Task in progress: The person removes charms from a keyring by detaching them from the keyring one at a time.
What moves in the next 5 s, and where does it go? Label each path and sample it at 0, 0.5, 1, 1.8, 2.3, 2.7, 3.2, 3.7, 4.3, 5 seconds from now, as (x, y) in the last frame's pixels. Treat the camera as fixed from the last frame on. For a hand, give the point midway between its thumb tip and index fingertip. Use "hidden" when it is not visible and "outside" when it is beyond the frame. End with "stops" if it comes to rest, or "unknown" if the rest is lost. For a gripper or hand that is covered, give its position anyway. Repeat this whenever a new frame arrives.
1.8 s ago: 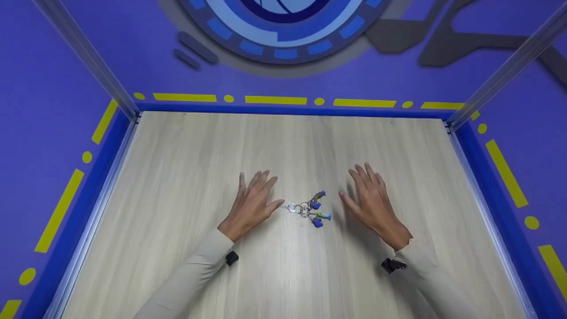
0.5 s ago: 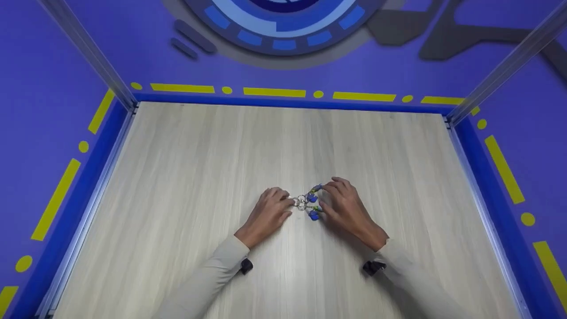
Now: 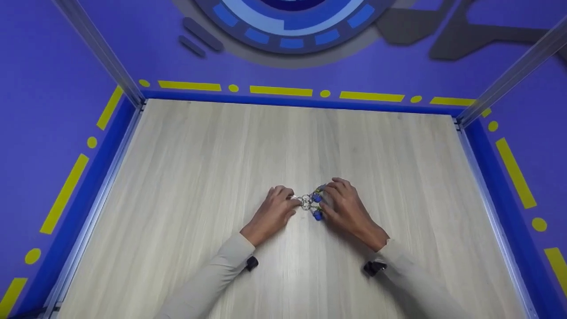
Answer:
right hand: (324, 200) (321, 201) (313, 202) (310, 206) (309, 210) (310, 208) (309, 205) (306, 210) (311, 212) (315, 208)

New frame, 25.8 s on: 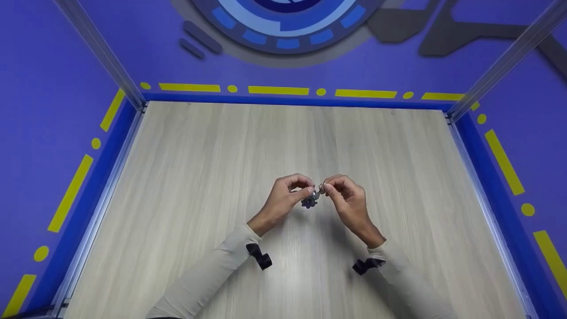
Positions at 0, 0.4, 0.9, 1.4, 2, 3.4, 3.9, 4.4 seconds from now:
metal keyring with dark blue charms: (311, 198) (312, 198) (314, 199) (310, 197) (308, 197) (314, 196) (302, 193) (294, 190)
left hand: (317, 191) (317, 193) (319, 196) (313, 192) (313, 188) (318, 190) (307, 188) (299, 186)
right hand: (328, 190) (328, 190) (328, 189) (327, 189) (327, 191) (330, 190) (328, 179) (323, 171)

